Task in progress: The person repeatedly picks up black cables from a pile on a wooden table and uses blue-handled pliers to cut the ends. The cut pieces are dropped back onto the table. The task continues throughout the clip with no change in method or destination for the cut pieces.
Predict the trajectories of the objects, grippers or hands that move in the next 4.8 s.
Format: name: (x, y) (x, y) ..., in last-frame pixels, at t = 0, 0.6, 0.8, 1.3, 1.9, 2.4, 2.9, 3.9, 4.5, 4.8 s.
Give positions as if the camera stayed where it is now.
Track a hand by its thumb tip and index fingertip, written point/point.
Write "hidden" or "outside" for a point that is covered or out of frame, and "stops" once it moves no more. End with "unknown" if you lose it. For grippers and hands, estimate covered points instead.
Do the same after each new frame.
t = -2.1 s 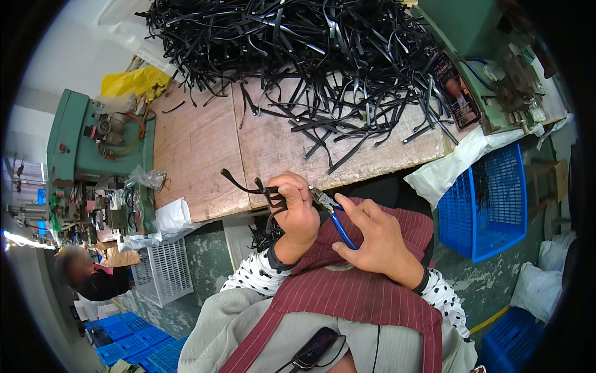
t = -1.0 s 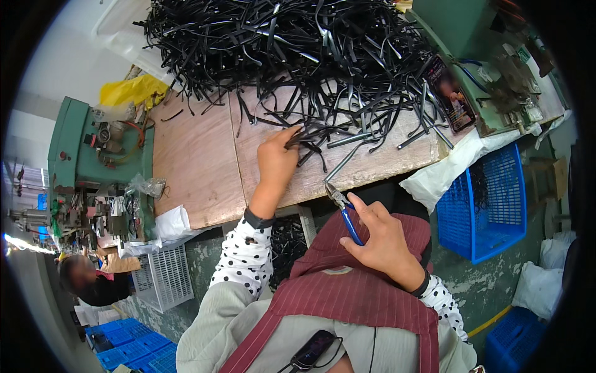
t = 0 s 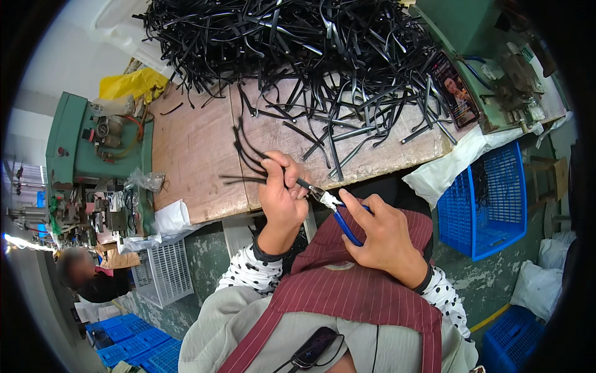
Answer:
bunch of black plastic strips: (264, 169) (264, 182) (276, 165) (306, 127) (297, 145) (272, 179) (268, 187) (292, 104) (269, 157) (277, 152)
left hand: (260, 159)/(284, 163) (267, 174)/(288, 174) (284, 150)/(293, 157) (320, 128)/(321, 132) (303, 137)/(318, 146) (287, 176)/(293, 165) (285, 186)/(291, 170) (279, 109)/(288, 94) (277, 149)/(286, 155) (281, 150)/(296, 157)

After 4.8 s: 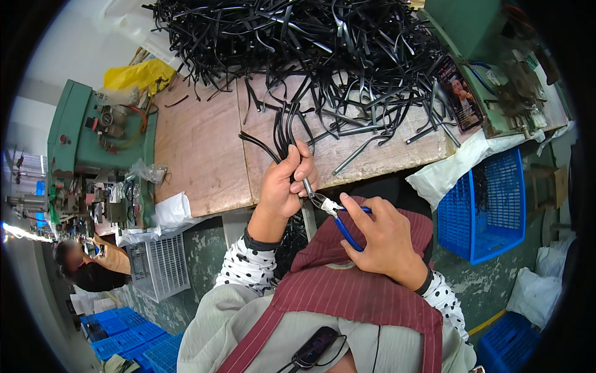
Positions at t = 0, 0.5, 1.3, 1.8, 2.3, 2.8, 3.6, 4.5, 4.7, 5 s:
blue-handled cutting pliers: (334, 211) (334, 210) (342, 206) (351, 201) (338, 206) (336, 208) (343, 204) stops
bunch of black plastic strips: (284, 146) (274, 155) (277, 153) (284, 123) (286, 137) (289, 142) (283, 183) (300, 128) (254, 127) (262, 145)
left hand: (288, 144)/(303, 152) (275, 149)/(294, 156) (290, 144)/(294, 138) (289, 126)/(291, 116) (286, 131)/(303, 147) (289, 137)/(303, 155) (299, 178)/(307, 174) (281, 134)/(293, 120) (273, 136)/(271, 125) (277, 140)/(284, 144)
right hand: (349, 240)/(343, 196) (350, 238)/(342, 197) (347, 242)/(347, 195) (349, 240)/(356, 189) (352, 231)/(348, 190) (354, 230)/(347, 192) (349, 240)/(347, 190) (351, 240)/(356, 190) stops

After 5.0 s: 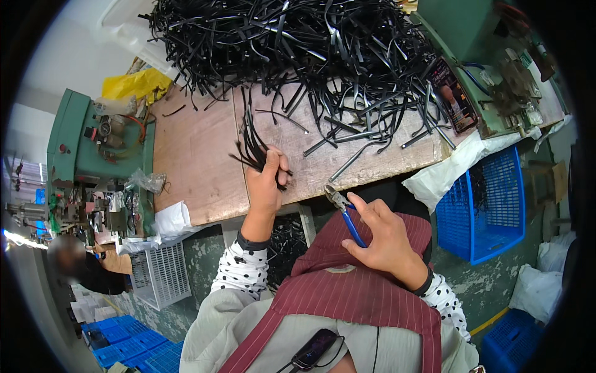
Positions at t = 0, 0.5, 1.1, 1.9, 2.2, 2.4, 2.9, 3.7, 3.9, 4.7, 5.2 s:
blue-handled cutting pliers: (343, 208) (331, 214) (334, 215) (338, 214) (343, 212) (336, 213) (332, 215) (338, 215) (339, 213) (340, 218) (334, 212)
bunch of black plastic strips: (258, 155) (288, 152) (269, 190) (287, 107) (274, 124) (261, 152) (289, 157) (274, 187) (273, 173) (319, 147) (275, 156)
left hand: (272, 149)/(280, 153) (289, 153)/(304, 167) (289, 187)/(296, 181) (293, 115)/(277, 118) (283, 136)/(280, 140) (276, 149)/(275, 149) (293, 159)/(307, 167) (297, 185)/(300, 180) (292, 165)/(294, 156) (306, 162)/(304, 150) (287, 156)/(295, 156)
right hand: (346, 243)/(350, 193) (347, 241)/(341, 197) (342, 249)/(339, 201) (343, 249)/(343, 202) (344, 250)/(346, 201) (341, 247)/(343, 199) (347, 241)/(341, 199) (343, 251)/(340, 203) (344, 250)/(342, 202) (345, 253)/(346, 204) (345, 242)/(343, 199)

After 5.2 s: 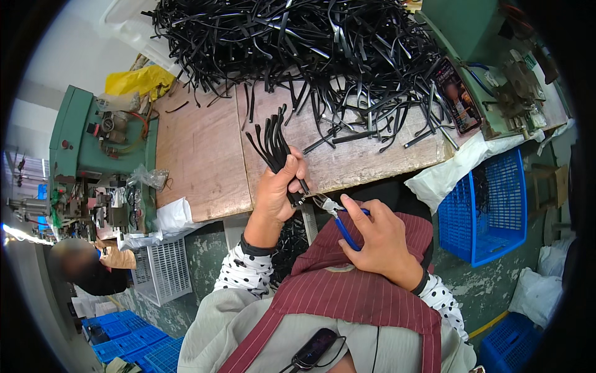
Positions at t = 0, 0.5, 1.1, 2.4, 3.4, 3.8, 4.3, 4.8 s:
bunch of black plastic strips: (277, 153) (288, 154) (276, 198) (257, 147) (264, 176) (275, 189) (310, 137) (249, 155)
left hand: (289, 153)/(298, 153) (291, 158)/(305, 160) (304, 193)/(299, 181) (274, 143)/(278, 146) (272, 179)/(292, 181) (293, 192)/(302, 189) (288, 147)/(299, 131) (265, 151)/(265, 154)

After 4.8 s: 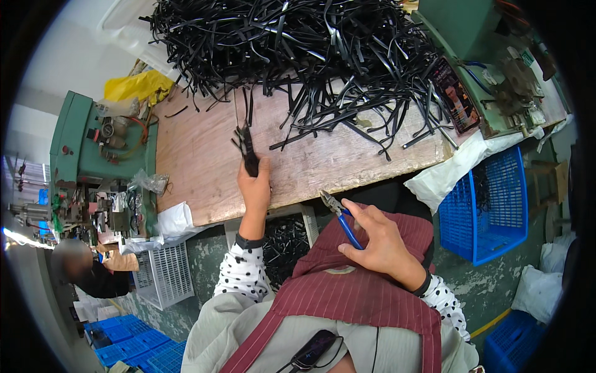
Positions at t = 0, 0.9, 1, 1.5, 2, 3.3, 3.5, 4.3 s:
bunch of black plastic strips: (250, 159) (274, 164) (263, 176) (271, 186) (299, 131) (283, 161) (281, 166) (269, 174)
left hand: (265, 155)/(265, 157) (270, 167)/(291, 182) (263, 179)/(287, 185) (284, 186)/(294, 185) (284, 150)/(284, 137) (299, 164)/(299, 171) (295, 167)/(294, 171) (293, 169)/(293, 170)

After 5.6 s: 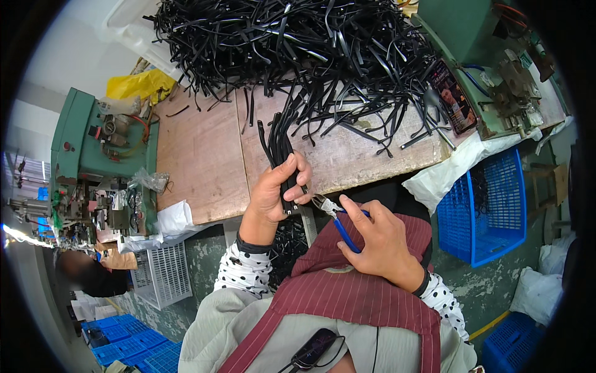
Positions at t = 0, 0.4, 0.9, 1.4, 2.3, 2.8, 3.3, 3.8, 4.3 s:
blue-handled cutting pliers: (334, 212) (331, 216) (337, 215) (336, 215) (335, 217) (336, 217) (352, 204) (370, 170) (322, 152)
bunch of black plastic strips: (281, 151) (289, 155) (270, 173) (271, 199) (258, 187) hidden hidden hidden hidden
left hand: (288, 156)/(299, 164) (297, 164)/(302, 175) (294, 175)/(296, 181) (303, 193)/(301, 191) (282, 192)/(282, 193) (292, 198)/(292, 185) (405, 76)/(415, 68) (345, 90)/(349, 85) (293, 130)/(305, 125)
right hand: (345, 242)/(342, 198) (346, 241)/(340, 200) (347, 246)/(341, 202) (340, 255)/(337, 203) (340, 253)/(336, 207) (338, 251)/(340, 204) (355, 231)/(362, 186) (373, 198)/(381, 158) (338, 174)/(326, 140)

